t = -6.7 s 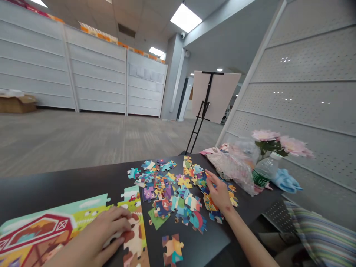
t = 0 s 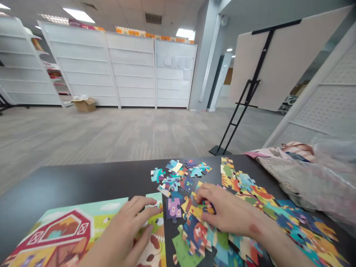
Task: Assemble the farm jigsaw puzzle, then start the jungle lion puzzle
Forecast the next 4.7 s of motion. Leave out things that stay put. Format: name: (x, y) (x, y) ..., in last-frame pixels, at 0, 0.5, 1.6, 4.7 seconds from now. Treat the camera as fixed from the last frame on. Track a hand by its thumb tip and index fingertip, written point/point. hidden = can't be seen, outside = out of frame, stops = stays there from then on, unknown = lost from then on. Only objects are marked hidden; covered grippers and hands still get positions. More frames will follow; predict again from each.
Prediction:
left hand: (149, 223)/(162, 215) (152, 232)/(165, 223) (152, 233)/(164, 226) unknown
right hand: (206, 214)/(199, 207) (206, 201)/(203, 198) (209, 194)/(208, 189) (177, 238)/(179, 194)

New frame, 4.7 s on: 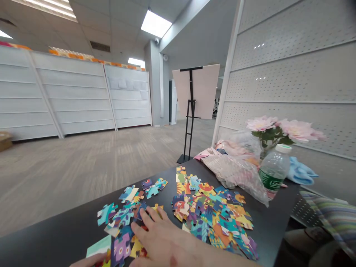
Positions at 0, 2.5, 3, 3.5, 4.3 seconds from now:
right hand: outside/(130, 224) (146, 229)/(141, 218) outside/(200, 228) (199, 238)/(201, 210) outside

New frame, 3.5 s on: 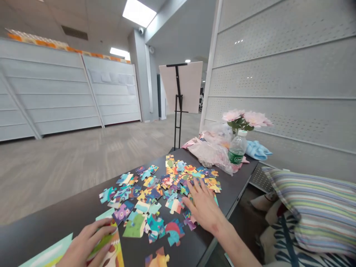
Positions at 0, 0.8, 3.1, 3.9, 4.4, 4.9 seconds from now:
brown and white cow puzzle piece: hidden hidden hidden (180, 151) (161, 165) (125, 188)
yellow puzzle piece with red plant: hidden hidden hidden hidden (152, 182) (109, 217)
orange lion mane puzzle piece: hidden (177, 210) (172, 232) stops
right hand: (182, 199)/(185, 183) outside/(157, 231) (188, 189)/(189, 180) (175, 157)/(178, 148) (157, 172)/(157, 160) (117, 198)/(122, 175)

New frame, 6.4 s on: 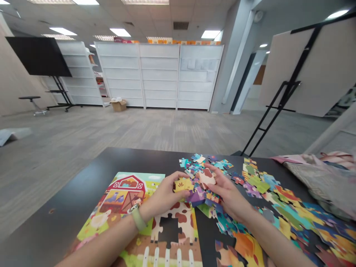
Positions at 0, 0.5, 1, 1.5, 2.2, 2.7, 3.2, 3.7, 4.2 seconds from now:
brown and white cow puzzle piece: (207, 177) (217, 177) (217, 179) hidden hidden hidden hidden hidden hidden
yellow puzzle piece with red plant: (183, 185) (181, 184) (179, 183) (180, 186) (182, 187) (189, 190) (200, 184) (194, 187) (205, 206)
yellow and blue puzzle piece: hidden hidden hidden hidden (194, 198) (195, 200) (184, 185) (181, 183) (191, 196)
left hand: (191, 192)/(189, 179) (188, 187)/(186, 177) (188, 187)/(186, 177) (187, 195)/(186, 178) (191, 199)/(189, 178) (195, 201)/(197, 177) (188, 186)/(188, 170) (190, 184)/(184, 175) (190, 208)/(190, 178)
right hand: (206, 183)/(204, 163) (215, 176)/(209, 165) (221, 176)/(215, 170) (215, 187)/(206, 176) (197, 198)/(190, 185) (197, 188)/(200, 195) (206, 178)/(209, 186) (199, 182)/(204, 189) (197, 200)/(193, 189)

